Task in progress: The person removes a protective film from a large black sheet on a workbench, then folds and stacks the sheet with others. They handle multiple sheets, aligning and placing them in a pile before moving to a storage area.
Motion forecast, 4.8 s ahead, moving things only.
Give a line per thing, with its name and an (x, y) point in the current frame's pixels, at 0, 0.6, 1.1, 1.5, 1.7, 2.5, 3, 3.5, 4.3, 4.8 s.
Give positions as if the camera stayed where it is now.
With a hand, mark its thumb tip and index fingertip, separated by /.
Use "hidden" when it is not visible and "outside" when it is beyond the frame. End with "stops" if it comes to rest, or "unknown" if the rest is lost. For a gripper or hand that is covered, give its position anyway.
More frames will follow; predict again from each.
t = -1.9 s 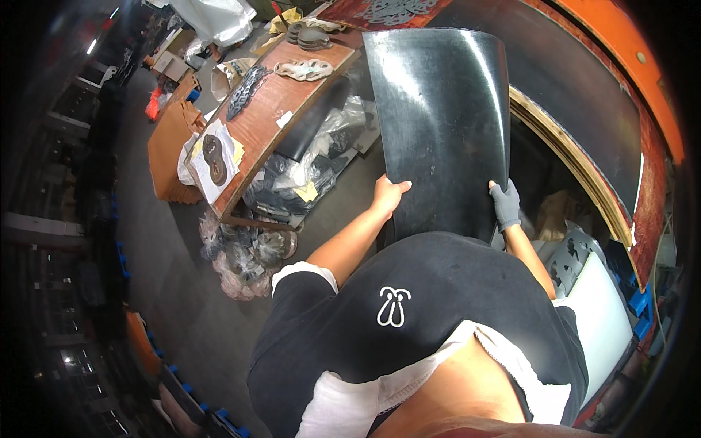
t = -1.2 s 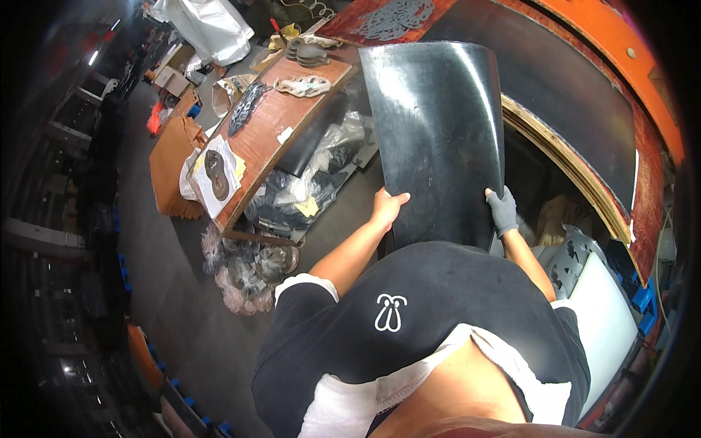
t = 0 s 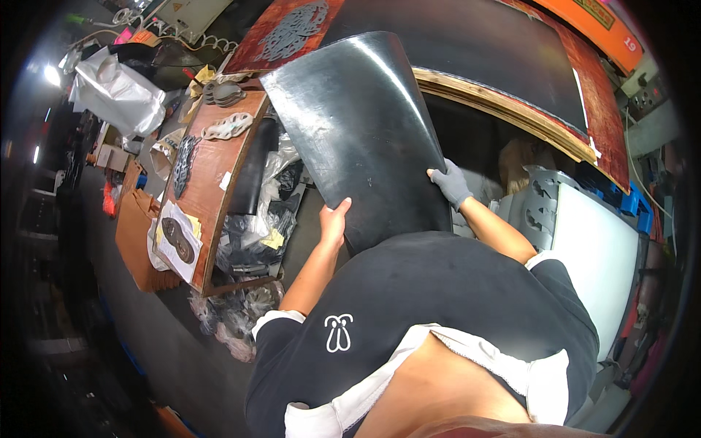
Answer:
large glossy black sheet: (364, 145) (356, 136) (368, 116) (376, 117) (376, 118) (411, 118) (454, 90) (463, 53) (446, 66) (449, 57)
left hand: (347, 198)/(345, 194) (312, 198)/(329, 193) (352, 190)/(345, 182) (348, 182)/(346, 177) (348, 183)/(347, 177) (310, 162)/(304, 169) (268, 102)/(271, 98) (319, 48)/(321, 48) (330, 52)/(337, 59) (343, 45)/(342, 57)
right hand: (430, 172)/(430, 163) (431, 174)/(429, 168) (447, 168)/(443, 161) (443, 166)/(442, 165) (440, 167)/(444, 162) (489, 138)/(486, 139) (584, 106)/(587, 103) (584, 69)/(586, 73) (435, 88)/(440, 74) (507, 86)/(514, 84)

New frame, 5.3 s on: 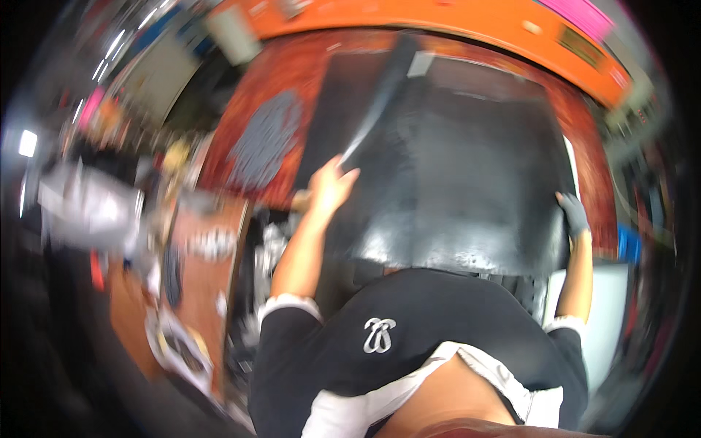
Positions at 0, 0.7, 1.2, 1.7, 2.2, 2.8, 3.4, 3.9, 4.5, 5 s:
large glossy black sheet: (449, 175) (367, 330) (328, 383) (284, 356) (276, 316) (262, 289) (245, 273) (235, 262) (233, 267) (233, 267)
left hand: (355, 170)/(344, 160) (353, 370)/(345, 366) (350, 403)/(347, 397) (294, 373)/(294, 371) (289, 345)/(286, 334) (277, 337)/(263, 329) (291, 355)/(288, 351) (282, 345)/(280, 341) (287, 349)/(285, 347) (280, 356)/(275, 352)
right hand: (557, 193)/(554, 194) (374, 369)/(366, 360) (352, 389)/(353, 391) (290, 344)/(294, 358) (298, 319)/(296, 319) (266, 288)/(263, 285) (274, 297)/(278, 295) (216, 296)/(212, 290) (266, 306)/(268, 305) (308, 331)/(309, 329)

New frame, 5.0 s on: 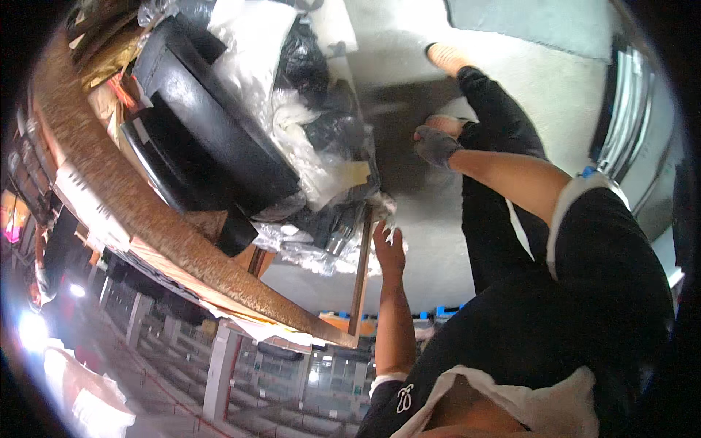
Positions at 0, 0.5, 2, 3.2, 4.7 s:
large glossy black sheet: (214, 126) (214, 127) (215, 113) (283, 77) (300, 57)
left hand: (397, 229)/(382, 220) (303, 174)/(277, 185) (235, 200)/(220, 199) (244, 176)/(234, 160) (315, 145)/(275, 147)
right hand: (417, 152)/(416, 146) (401, 191)/(400, 183) (294, 124)/(285, 118) (282, 82)/(275, 79) (287, 48)/(283, 48)

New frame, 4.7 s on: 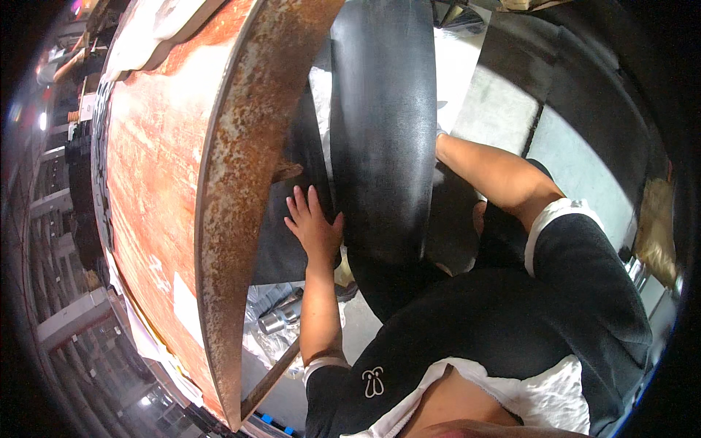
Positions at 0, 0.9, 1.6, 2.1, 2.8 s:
large glossy black sheet: (381, 137) (346, 142) (305, 146) (302, 202) hidden
left hand: (340, 217)/(308, 188) (335, 204)/(317, 188) (262, 244)/(274, 222) (234, 233)/(233, 228) (383, 265)/(352, 252)
right hand: (391, 117)/(384, 116) (364, 107)/(358, 112) (269, 199)/(262, 181) (312, 196)/(301, 182) (485, 214)/(477, 203)

